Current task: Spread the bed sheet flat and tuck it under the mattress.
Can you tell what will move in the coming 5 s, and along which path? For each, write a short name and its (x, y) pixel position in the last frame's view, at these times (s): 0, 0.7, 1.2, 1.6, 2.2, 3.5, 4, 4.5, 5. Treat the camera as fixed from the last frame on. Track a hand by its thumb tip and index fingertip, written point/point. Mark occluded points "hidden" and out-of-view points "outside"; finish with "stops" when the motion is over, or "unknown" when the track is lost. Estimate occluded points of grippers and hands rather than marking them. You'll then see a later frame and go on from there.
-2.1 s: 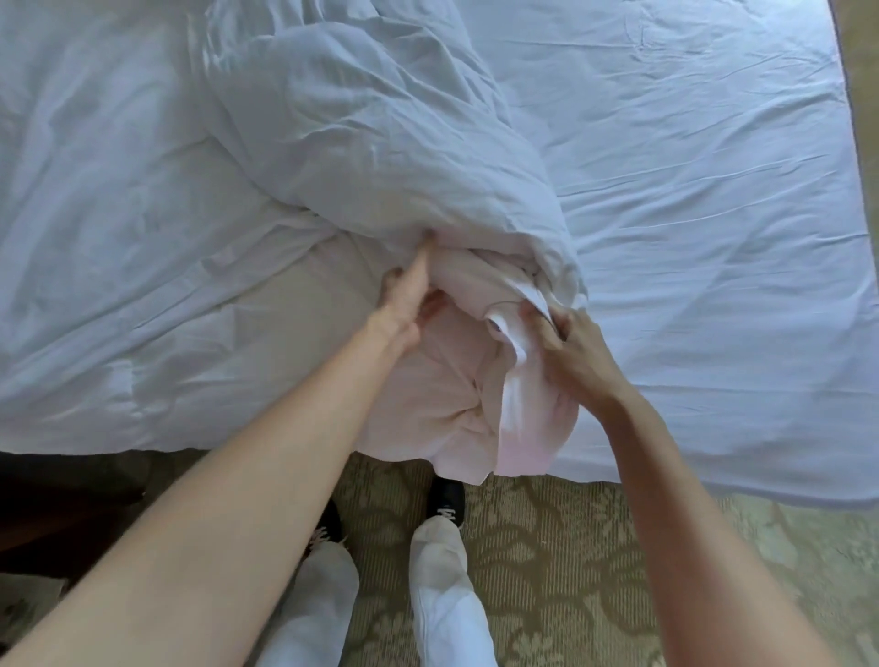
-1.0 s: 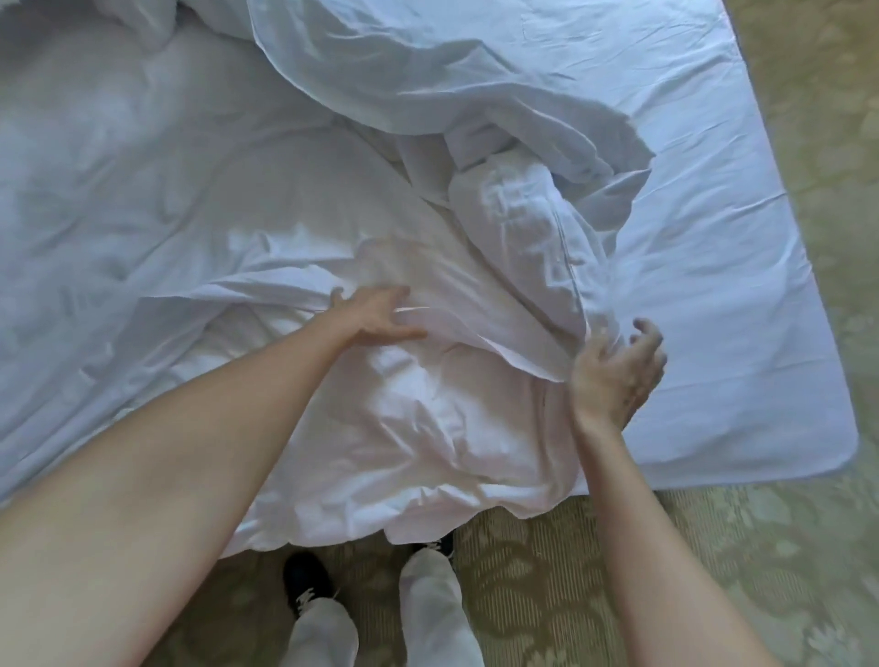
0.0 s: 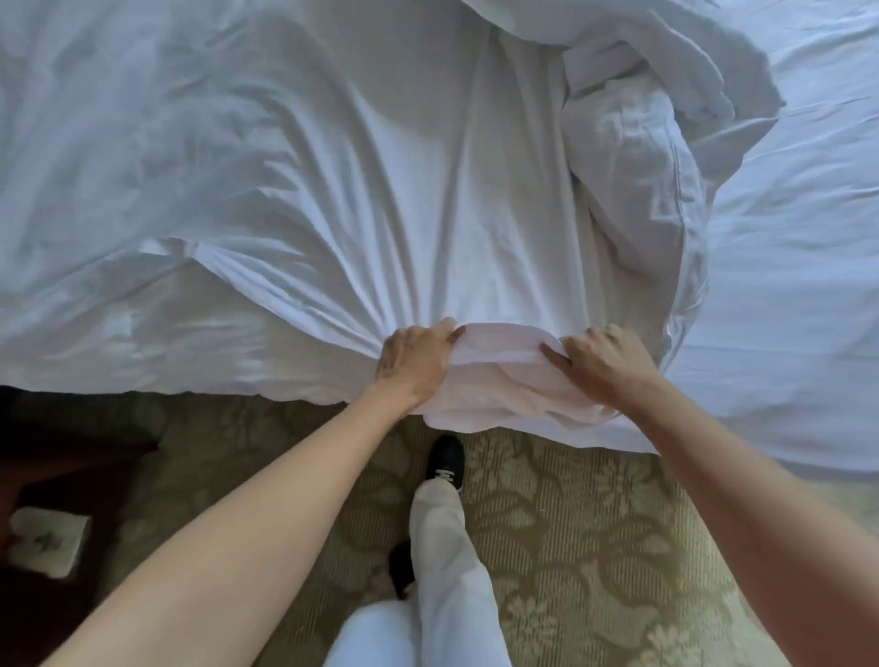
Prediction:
white duvet in its cover: (357, 172) (363, 265) (434, 254) (426, 237) (448, 390) (532, 257) (735, 309) outside outside
left hand: (457, 321)/(443, 343) (496, 407)/(507, 444) (485, 383)/(508, 417) (465, 392)/(463, 387) (479, 550)/(498, 557) (620, 373)/(560, 370) (870, 577)/(777, 527) outside outside
right hand: (541, 340)/(583, 365) (601, 421)/(577, 372) (603, 357)/(622, 352) (628, 415)/(698, 418) (656, 562)/(721, 552) (710, 354)/(685, 280) (801, 392)/(789, 381) outside outside

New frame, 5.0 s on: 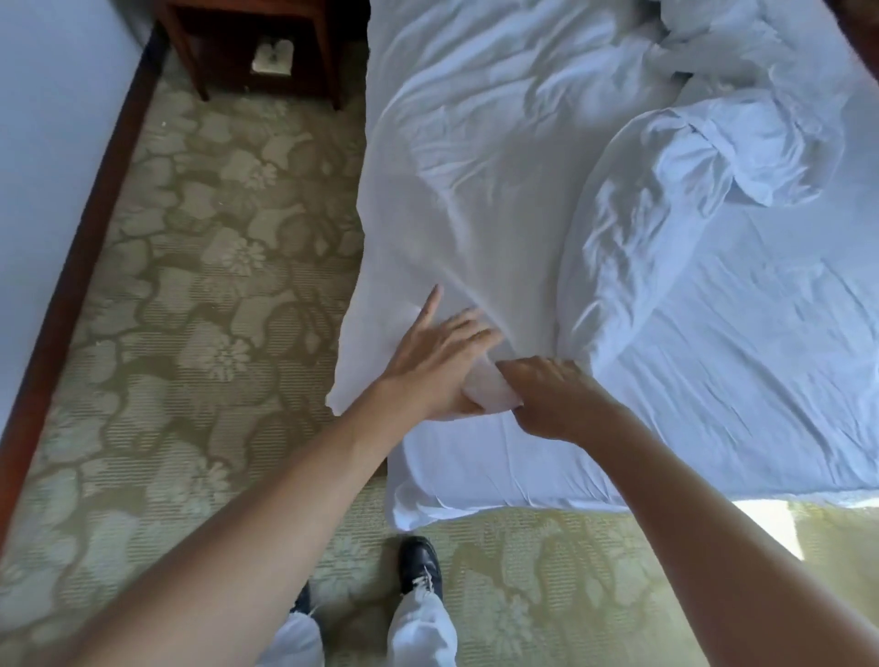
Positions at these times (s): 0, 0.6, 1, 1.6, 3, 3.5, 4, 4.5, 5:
white duvet in its cover: (563, 131) (603, 152) (626, 174) (687, 189) (652, 100) (690, 100) (732, 82) (762, 91) (736, 128)
left hand: (484, 406)/(492, 334) (402, 415)/(418, 424) (414, 491)/(448, 480) (442, 463)/(450, 462) (719, 265)/(636, 258) (822, 233)/(826, 228) outside/(875, 273) outside outside
right hand: (526, 394)/(506, 378) (571, 377)/(567, 363) (619, 425)/(604, 403) (649, 491)/(652, 495) (763, 264)/(750, 250) (823, 217)/(814, 155) outside outside outside

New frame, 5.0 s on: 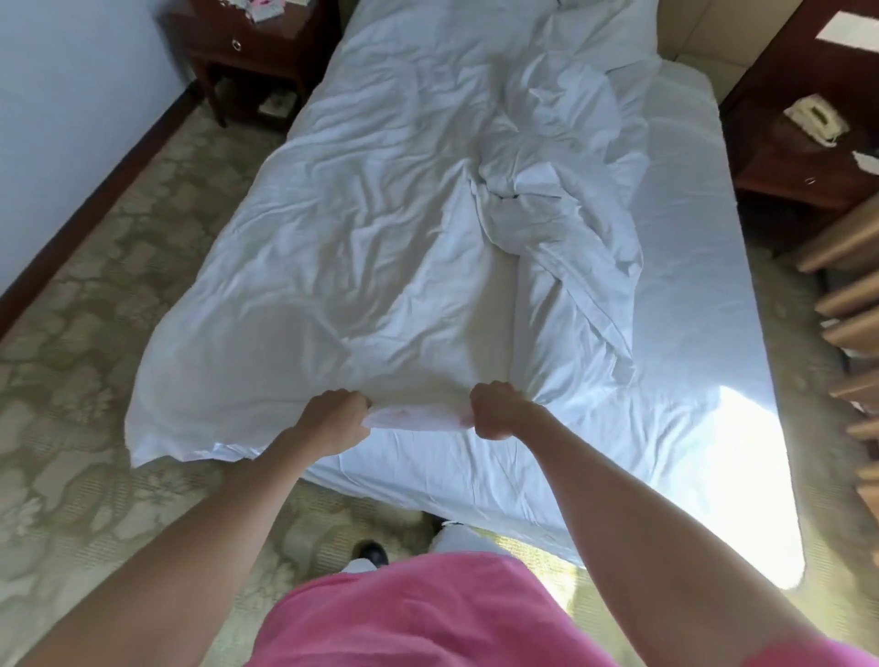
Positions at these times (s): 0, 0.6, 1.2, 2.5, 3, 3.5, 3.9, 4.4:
white duvet in its cover: (419, 206) (438, 219) (438, 219) (467, 235) (498, 214) (550, 209) (598, 280) (687, 309)
left hand: (357, 429)/(355, 427) (406, 422)/(407, 418) (490, 391)/(488, 392) (562, 331)/(563, 336) (587, 319)/(574, 317) (666, 297)/(640, 320) (792, 387)/(757, 412) outside
right hand: (486, 419)/(483, 398) (488, 437)/(479, 434) (587, 392)/(582, 395) (562, 309)/(580, 298) (613, 294)/(615, 298) (706, 357)/(702, 361) (805, 406)/(783, 423) outside/(852, 451)

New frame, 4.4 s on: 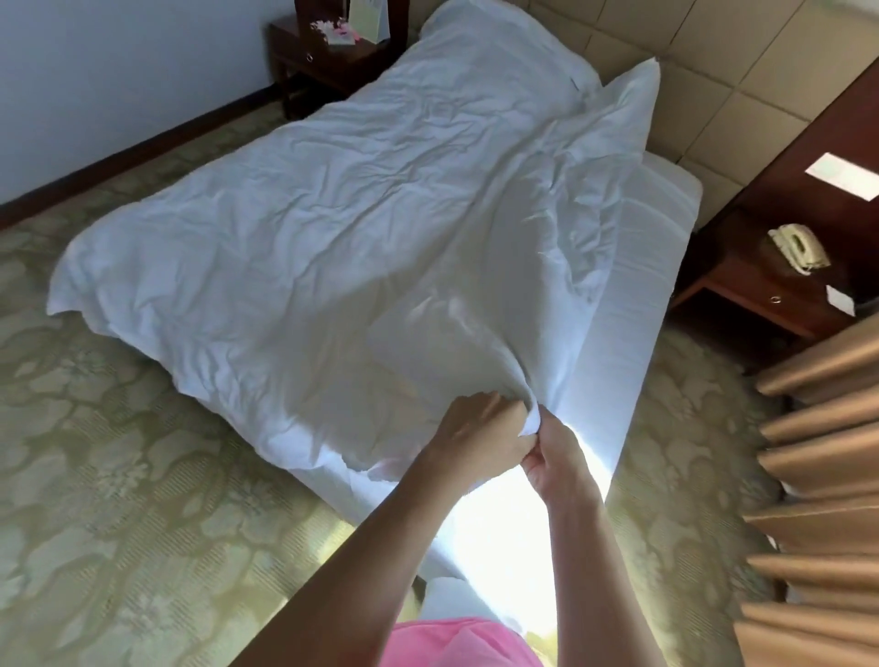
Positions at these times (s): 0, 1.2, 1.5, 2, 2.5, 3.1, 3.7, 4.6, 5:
white duvet in its cover: (398, 241) (532, 264) (506, 288) (577, 267) (605, 284) (696, 302) (750, 343) (756, 316) (756, 316)
left hand: (527, 425)/(515, 426) (727, 531)/(693, 563) (700, 465)/(625, 470) (770, 540)/(750, 539) (813, 593)/(805, 592) outside outside outside outside
right hand: (516, 405)/(503, 407) (684, 423)/(655, 443) (754, 462)/(719, 475) (701, 561)/(670, 544) (755, 522)/(733, 505) outside outside outside outside

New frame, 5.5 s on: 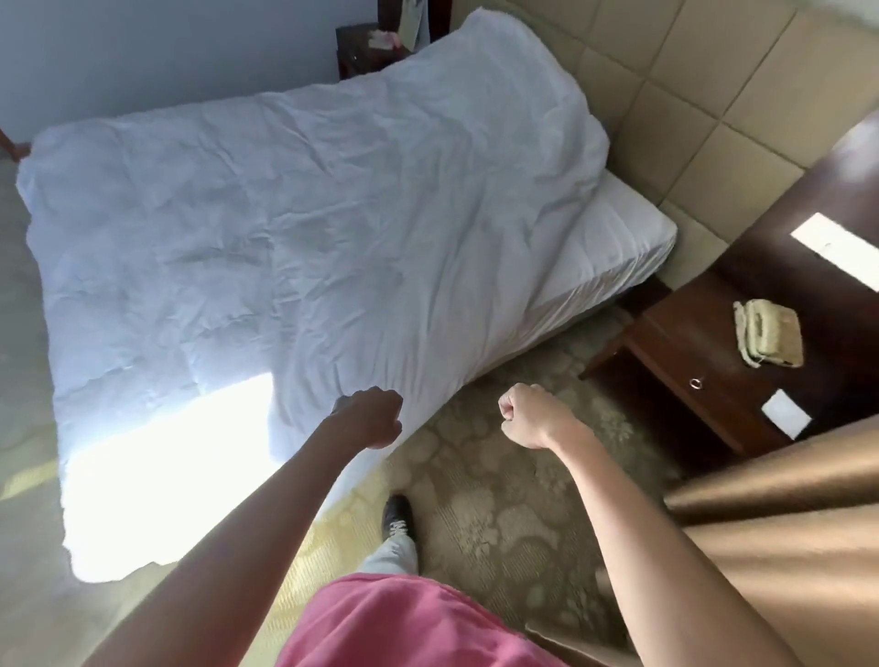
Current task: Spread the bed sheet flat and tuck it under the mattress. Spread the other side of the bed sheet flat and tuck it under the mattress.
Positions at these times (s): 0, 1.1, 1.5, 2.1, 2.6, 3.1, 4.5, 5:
white duvet in its cover: (316, 261) (316, 261) (316, 261) (316, 261) (416, 193) (427, 163) (509, 119) (555, 88)
left hand: (394, 414)/(390, 415) (566, 240)/(558, 246) (543, 224)/(537, 229) (489, 200)/(483, 201) (467, 235)/(445, 235) (520, 202)/(521, 203) (595, 136)/(599, 155) (640, 85)/(644, 83)
right hand: (522, 421)/(520, 424) (652, 245)/(662, 241) (620, 223)/(629, 218) (546, 182)/(549, 177) (521, 198)/(526, 195) (526, 192)/(525, 200) (620, 118)/(615, 126) (668, 73)/(659, 98)

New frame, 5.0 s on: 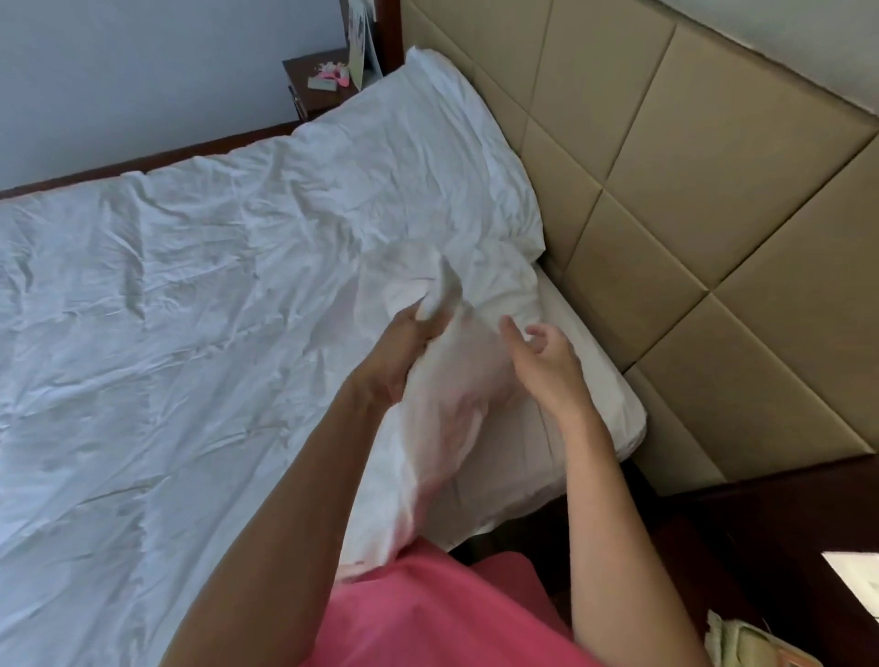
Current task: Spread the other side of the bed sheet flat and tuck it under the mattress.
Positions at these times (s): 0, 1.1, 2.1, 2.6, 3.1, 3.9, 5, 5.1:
white duvet in its cover: (240, 344) (253, 416) outside (365, 604) (571, 546) (479, 565) (385, 470) (377, 452)
left hand: (450, 324)/(465, 314) (456, 436)/(424, 427) (577, 622)/outside (744, 661)/(815, 616) outside/(841, 624) (747, 528)/(709, 555) (507, 383)/(514, 409) (500, 361)/(507, 388)
right hand: (499, 313)/(517, 328) (541, 408)/(501, 380) (572, 596)/(558, 570) (806, 598)/(777, 586) outside (774, 505)/(760, 513) (773, 365)/(750, 377) (773, 348)/(743, 348)

